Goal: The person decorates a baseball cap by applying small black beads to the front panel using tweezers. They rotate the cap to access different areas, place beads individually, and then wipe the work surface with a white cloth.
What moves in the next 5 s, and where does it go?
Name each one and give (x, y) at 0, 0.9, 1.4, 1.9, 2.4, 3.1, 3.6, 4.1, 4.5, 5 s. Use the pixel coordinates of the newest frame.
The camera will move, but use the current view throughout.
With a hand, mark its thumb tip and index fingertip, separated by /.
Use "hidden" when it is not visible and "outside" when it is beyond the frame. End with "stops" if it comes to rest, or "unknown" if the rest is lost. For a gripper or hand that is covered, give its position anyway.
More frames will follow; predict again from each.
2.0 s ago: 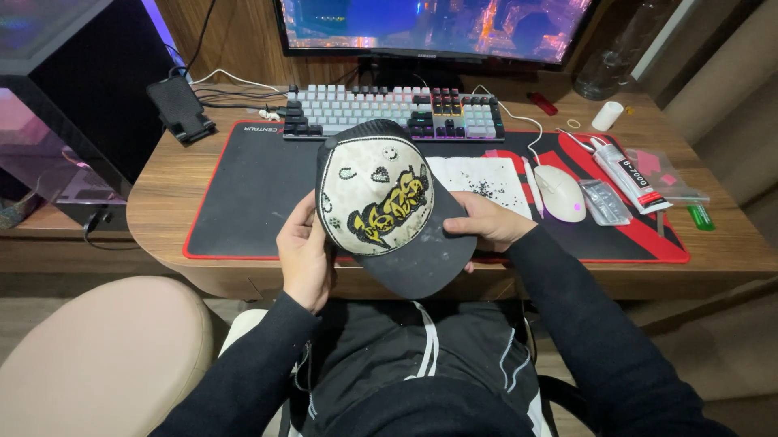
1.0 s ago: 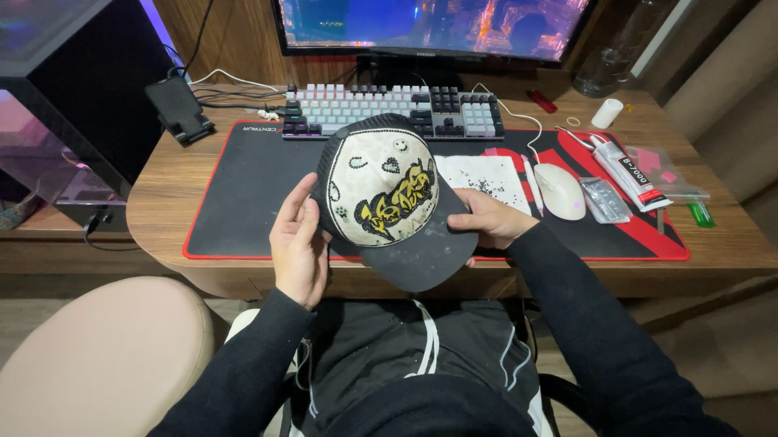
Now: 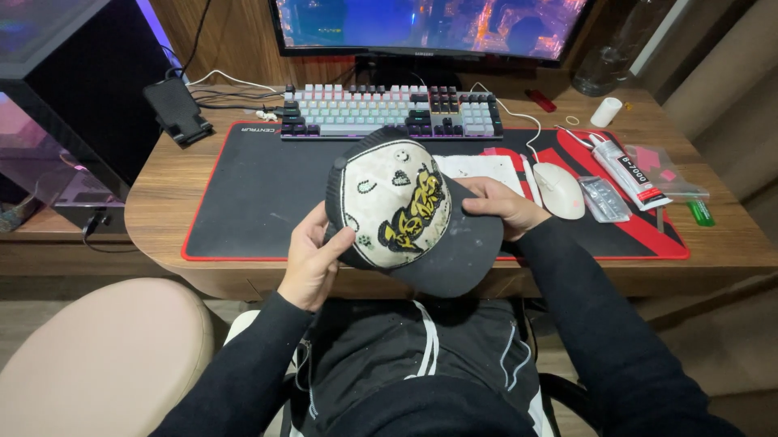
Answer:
black and white baseball cap with yellow graffiti: (405, 212) (303, 208) (266, 185) (251, 180) stops
white B-7000 glue tube: (628, 174) (614, 156) (623, 166) (533, 117) (382, 136) (348, 158) stops
small clear bag of beads: (604, 199) (604, 199) (604, 199) (604, 199) (604, 199) (604, 196) (633, 192) (639, 198) hidden hidden
small clear bag of black beads: hidden hidden hidden hidden hidden hidden (595, 199) (595, 199) (597, 201) (610, 185)
left hand: (354, 224)/(352, 195) (259, 147)/(276, 148) (238, 111)/(237, 120) (451, 166)/(435, 116) (393, 167)/(369, 128) (357, 176)/(333, 140) (360, 176)/(343, 143) stops
right hand: (454, 197)/(429, 194) (594, 153)/(615, 143) (606, 174)/(621, 147) (513, 136)/(530, 107) (448, 178)/(457, 135) (587, 205)/(606, 179) (648, 192)/(646, 175) (653, 197)/(658, 181) (595, 198)/(612, 183) (617, 167)/(628, 172)

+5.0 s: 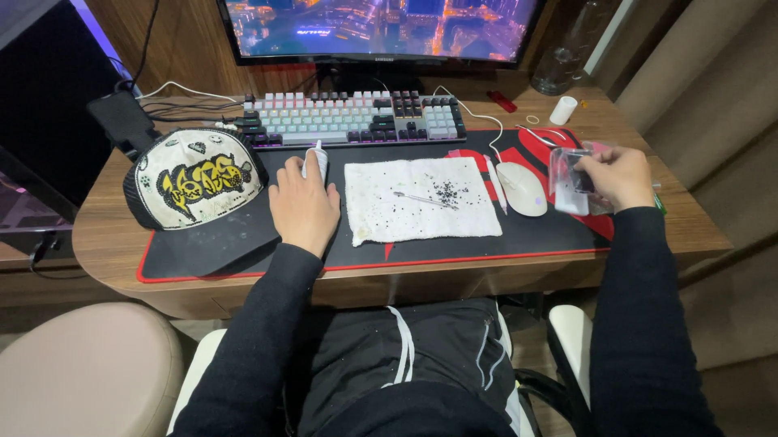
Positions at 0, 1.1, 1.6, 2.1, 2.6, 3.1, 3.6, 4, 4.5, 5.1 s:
white B-7000 glue tube: (316, 166) (310, 187) stops
thin metal tweezers tool: (425, 200) (430, 201) (397, 139) (384, 154) stops
left hand: (330, 186)/(310, 155) (411, 200)/(415, 196) (372, 139)/(373, 135) (352, 194)/(351, 195) (364, 206)/(364, 194) (475, 229)/(451, 194) (470, 234)/(441, 193) (476, 245)/(442, 199) (471, 246)/(442, 200) (481, 232)/(456, 199)
right hand: (578, 164)/(588, 168) (466, 193)/(461, 183) (475, 171)/(477, 166) (482, 189)/(488, 193) (466, 188)/(473, 177) (478, 183)/(482, 181) stops

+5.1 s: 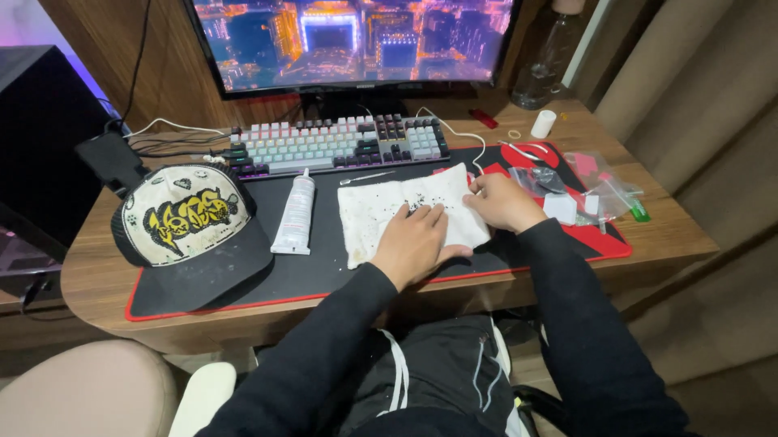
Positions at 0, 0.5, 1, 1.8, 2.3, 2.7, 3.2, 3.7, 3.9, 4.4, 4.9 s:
pile of small black beads: (419, 204) hidden hidden hidden hidden (419, 213) (421, 216) (417, 219) (416, 222) stops
left hand: (468, 250)/(443, 218) (462, 240)/(439, 208) (456, 236)/(423, 212) (459, 227)/(431, 211) (460, 223)/(442, 190) (437, 221)/(411, 211) (444, 226)/(424, 207) (438, 227)/(419, 205) (431, 245)/(410, 223) (441, 261)/(422, 227) (427, 260)/(414, 229)
right hand: (467, 199)/(470, 196) (470, 199)/(473, 196) (469, 196)/(473, 191) (471, 198)/(473, 195) (471, 198)/(473, 197) (463, 208)/(472, 202) (449, 201)/(464, 186) (448, 199)/(461, 193) (449, 198)/(462, 194) (454, 191)/(464, 183) (452, 188)/(460, 183)

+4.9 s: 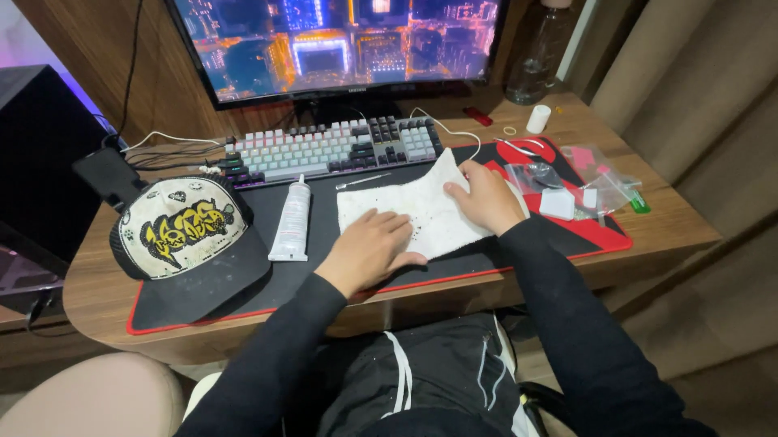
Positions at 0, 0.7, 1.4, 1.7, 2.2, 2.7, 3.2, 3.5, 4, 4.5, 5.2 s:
pile of small black beads: (413, 228) (399, 225) stops
left hand: (425, 261)/(411, 230) (396, 256)/(372, 213) (385, 261)/(358, 225) (364, 274)/(349, 266) (357, 274)/(363, 270) (353, 274)/(361, 267) (459, 271)/(453, 242) (428, 211)/(429, 195) (366, 234)/(360, 207) (364, 275)/(363, 268) (360, 274)/(365, 268)
right hand: (447, 188)/(455, 182) (445, 191)/(453, 183) (439, 197)/(456, 162) (356, 300)/(348, 250) (375, 296)/(364, 250) (384, 284)/(374, 235) (370, 285)/(363, 245) (358, 262)/(367, 236) (363, 298)/(375, 261) (388, 288)/(377, 236) (403, 293)/(385, 238)

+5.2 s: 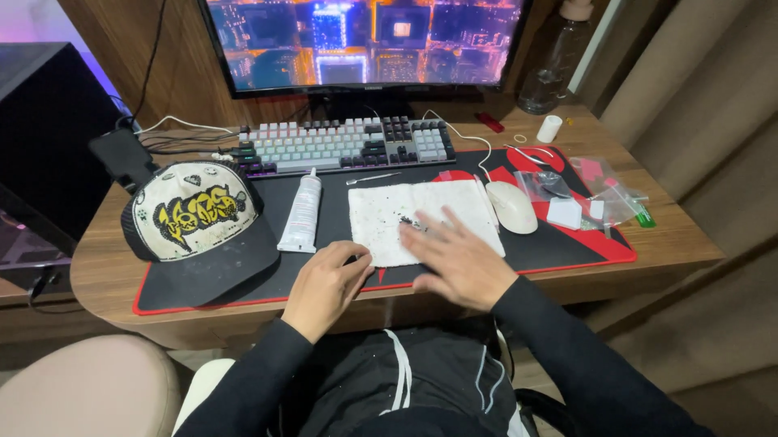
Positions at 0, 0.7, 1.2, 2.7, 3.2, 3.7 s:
left hand: (367, 267)/(372, 262) (367, 268)/(372, 263) (367, 268)/(373, 262) (368, 271)/(371, 262) (370, 244)/(367, 247) (377, 207)/(376, 210)
right hand: (409, 289)/(393, 234) (418, 280)/(401, 232) (368, 282)/(364, 231) (369, 226)/(379, 204) (389, 198)/(387, 197) (386, 191)/(394, 198)

